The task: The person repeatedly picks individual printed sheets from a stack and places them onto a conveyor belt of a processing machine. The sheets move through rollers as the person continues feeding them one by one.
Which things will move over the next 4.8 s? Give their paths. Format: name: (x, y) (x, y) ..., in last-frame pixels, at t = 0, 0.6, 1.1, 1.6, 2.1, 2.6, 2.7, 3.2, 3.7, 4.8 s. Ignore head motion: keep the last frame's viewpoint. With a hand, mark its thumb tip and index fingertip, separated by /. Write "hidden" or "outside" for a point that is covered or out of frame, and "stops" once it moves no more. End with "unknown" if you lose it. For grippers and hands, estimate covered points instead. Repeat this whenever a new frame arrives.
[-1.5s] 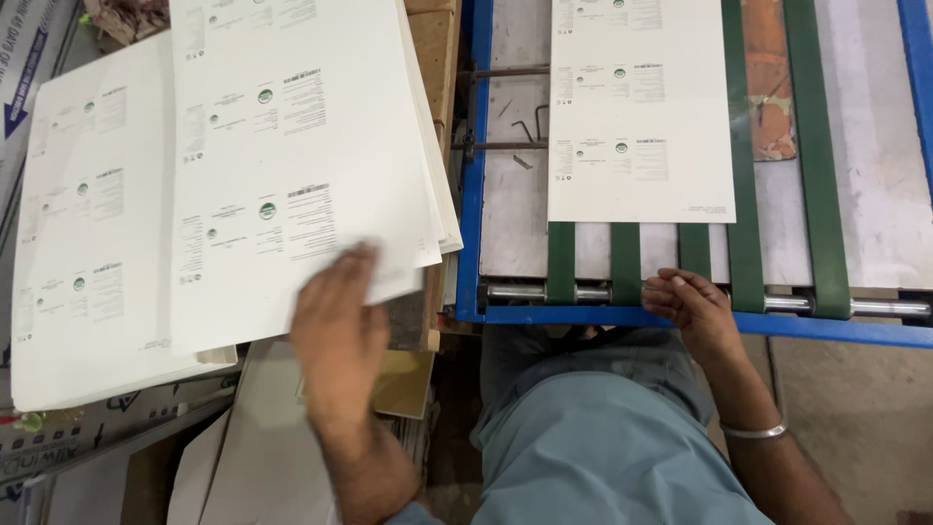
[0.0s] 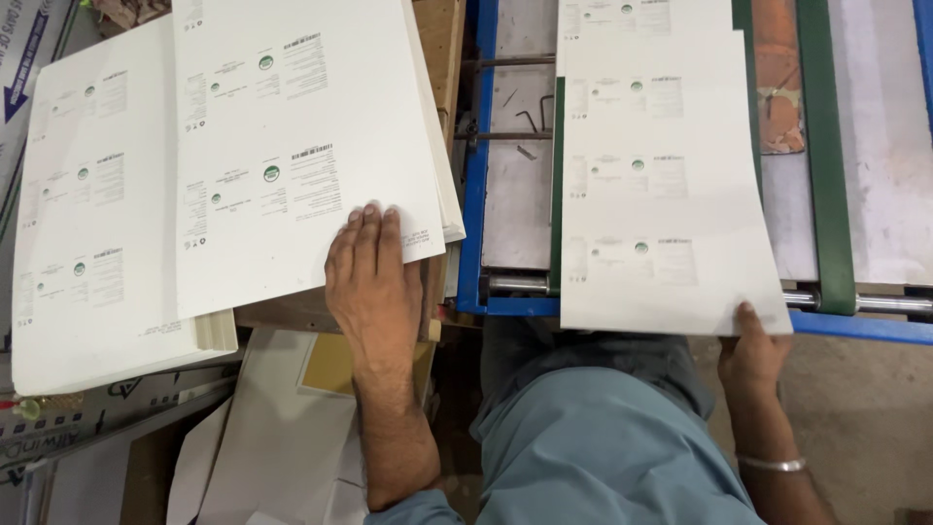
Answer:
white printed sheet: (663, 182) (657, 159) (670, 11) (670, 11) (670, 11) (670, 11) (670, 11) (670, 11) (670, 11) hidden
white printed sheet: (299, 95) (294, 102) (295, 106) (292, 100) (284, 103) (389, 159) (405, 162) (648, 148) (651, 176) (648, 64)
white printed sheet: hidden hidden hidden hidden hidden (254, 59) (254, 59) (301, 87) (302, 105) (306, 102)
left hand: (411, 246)/(391, 212) (396, 248)/(385, 222) (391, 245)/(380, 215) (391, 239)/(378, 214) (376, 247)/(366, 210) (512, 313)/(505, 265) (558, 333)/(543, 282) (407, 234)/(369, 191) (386, 256)/(375, 232) (387, 259)/(372, 221)
right hand: (745, 296)/(755, 279) (716, 265)/(728, 256) (649, 309)/(639, 302) (650, 356)/(657, 355) (606, 355)/(609, 348) (553, 309)/(524, 278) (563, 269)/(543, 249) (742, 248)/(751, 230) (725, 286)/(732, 272) (660, 284)/(642, 278)

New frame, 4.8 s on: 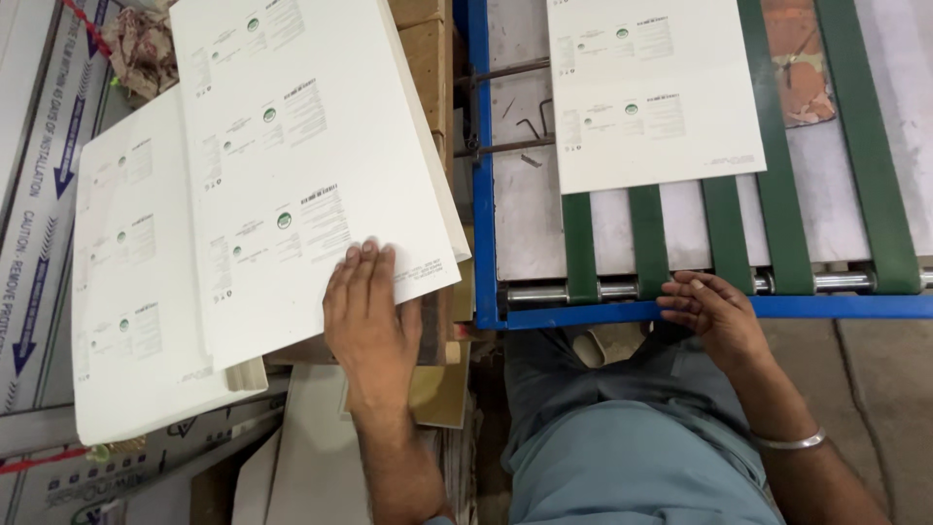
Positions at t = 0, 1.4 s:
white printed sheet: (303, 146) (669, 97)
left hand: (403, 285)/(383, 249) (419, 268)/(382, 224)
right hand: (695, 277)/(675, 273) (770, 215)/(788, 188)

